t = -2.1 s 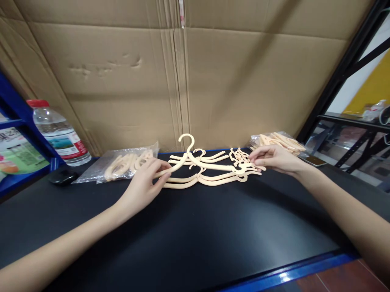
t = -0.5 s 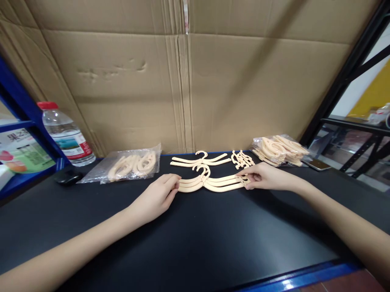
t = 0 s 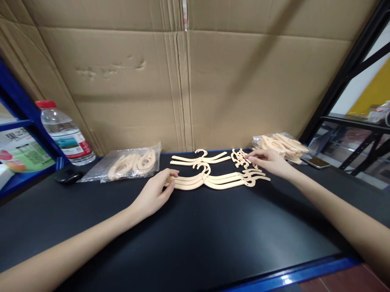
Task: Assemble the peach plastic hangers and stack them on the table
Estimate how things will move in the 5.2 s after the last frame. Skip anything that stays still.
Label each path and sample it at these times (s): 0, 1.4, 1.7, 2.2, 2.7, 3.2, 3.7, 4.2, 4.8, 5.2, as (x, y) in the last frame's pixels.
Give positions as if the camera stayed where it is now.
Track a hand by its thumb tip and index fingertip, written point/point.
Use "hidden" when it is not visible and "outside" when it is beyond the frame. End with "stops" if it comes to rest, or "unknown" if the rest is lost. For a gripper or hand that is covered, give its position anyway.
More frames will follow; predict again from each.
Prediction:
right hand: (248, 158)/(245, 160) (252, 176)/(249, 172) (251, 163)/(250, 165) (251, 162)/(251, 166) (254, 159)/(251, 161) (255, 160)/(247, 159) (255, 159)/(252, 160) (258, 147)/(259, 146) (263, 145)/(264, 143) (261, 146)/(263, 144)

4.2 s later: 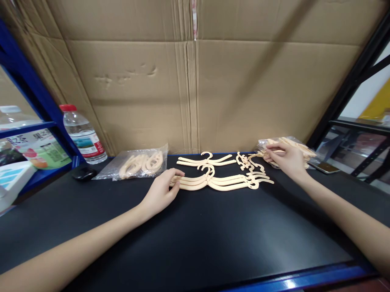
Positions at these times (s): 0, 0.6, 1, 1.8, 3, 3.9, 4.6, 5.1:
peach plastic hanger: (207, 163) (207, 163) (207, 163) (209, 157) (211, 175) (210, 174) (210, 174) (209, 168)
small peach hanger end piece: (257, 155) (258, 153) (256, 152) (269, 141) (257, 162) (255, 163) (254, 162) (258, 158)
left hand: (179, 181)/(184, 176) (178, 180)/(184, 176) (179, 178)/(185, 173) (194, 158)/(195, 159) (194, 184)/(198, 182) stops
right hand: (264, 149)/(265, 149) (269, 148)/(270, 146) (267, 149)/(269, 147) (260, 156)/(263, 153) (250, 175)/(251, 178) (248, 174)/(252, 177) (248, 173)/(252, 177) (244, 173)/(251, 173)

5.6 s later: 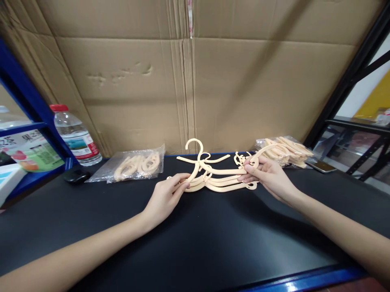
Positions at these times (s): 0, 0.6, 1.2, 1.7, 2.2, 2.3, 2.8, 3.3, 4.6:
peach plastic hanger: (202, 166) (205, 167) (210, 193) (211, 189) stops
small peach hanger end piece: (258, 156) (266, 156) (261, 186) stops
left hand: (188, 183)/(192, 178) (186, 182)/(184, 180) (186, 194)/(185, 197) (186, 190)/(184, 195) (184, 191)/(186, 193) (184, 191)/(186, 192) (183, 187)/(183, 192) (186, 187)/(179, 194) (174, 191)/(173, 193)
right hand: (243, 166)/(244, 165) (263, 158)/(259, 157) (261, 187)/(262, 186) (259, 185)/(261, 184) (257, 182)/(260, 181) (254, 176)/(257, 177) (250, 167)/(255, 168) (250, 167)/(255, 168) (251, 166)/(253, 166)

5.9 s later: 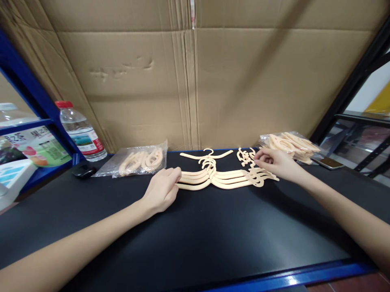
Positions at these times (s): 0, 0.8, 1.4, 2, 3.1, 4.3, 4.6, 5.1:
peach plastic hanger: (208, 157) (208, 157) (208, 157) (208, 157) (209, 156) (205, 140) (205, 138) (211, 172)
small peach hanger end piece: hidden hidden hidden hidden (242, 153) (245, 150) (245, 150) (248, 146)
left hand: (174, 185)/(176, 185) (175, 185)/(174, 187) (177, 184)/(176, 188) (175, 184)/(175, 186) (196, 160)/(195, 155) (192, 148)/(193, 148) (191, 155)/(192, 153) (193, 187)/(197, 183)
right hand: (254, 161)/(256, 162) (254, 162)/(256, 162) (254, 162)/(256, 162) (257, 158)/(258, 159) (242, 154)/(249, 157) (244, 148)/(245, 151) (242, 153)/(250, 156) (249, 146)/(259, 151)

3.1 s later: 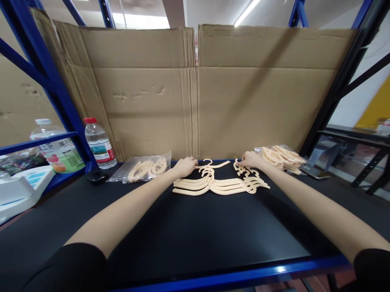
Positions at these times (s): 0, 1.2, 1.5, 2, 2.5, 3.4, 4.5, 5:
peach plastic hanger: (208, 165) (205, 151) (205, 150) (210, 177) (208, 177) (207, 178) (201, 169) (211, 189)
small peach hanger end piece: (238, 163) (240, 161) (241, 161) (242, 157) (250, 165) (244, 168) (254, 166) (256, 190)
left hand: (197, 169)/(196, 164) (194, 158)/(194, 158) (194, 163)/(194, 162) (194, 190)/(198, 187) (193, 188)/(195, 186) (192, 188)/(194, 186) (190, 183)/(194, 180) (193, 194)/(197, 195)
right hand: (238, 164)/(244, 167) (240, 159)/(241, 162) (238, 163)/(246, 166) (243, 157)/(251, 162) (243, 177)/(243, 174) (241, 180)/(242, 181) (251, 166)/(248, 165) (255, 185)/(258, 186)

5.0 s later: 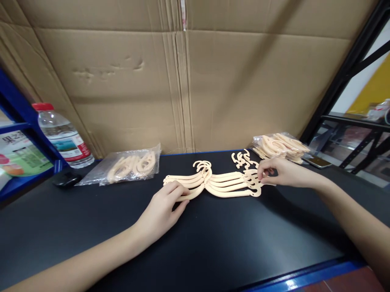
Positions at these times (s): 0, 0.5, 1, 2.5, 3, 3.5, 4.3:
peach plastic hanger: (209, 175) (209, 175) (208, 169) (212, 167) (212, 169) stops
bunch of small peach hanger pieces: (243, 159) (243, 159) (243, 159) (243, 157) (239, 157) (234, 155) (229, 154)
left hand: (185, 197)/(191, 199) (189, 200)/(198, 181) (194, 194)/(196, 176) (202, 191)/(197, 165) (204, 194)/(197, 173) stops
right hand: (259, 181)/(261, 182) (228, 204)/(223, 177) (225, 193)/(220, 173) (240, 159)/(232, 154) (233, 154)/(234, 151) (236, 160)/(236, 157) (235, 154)/(234, 151)

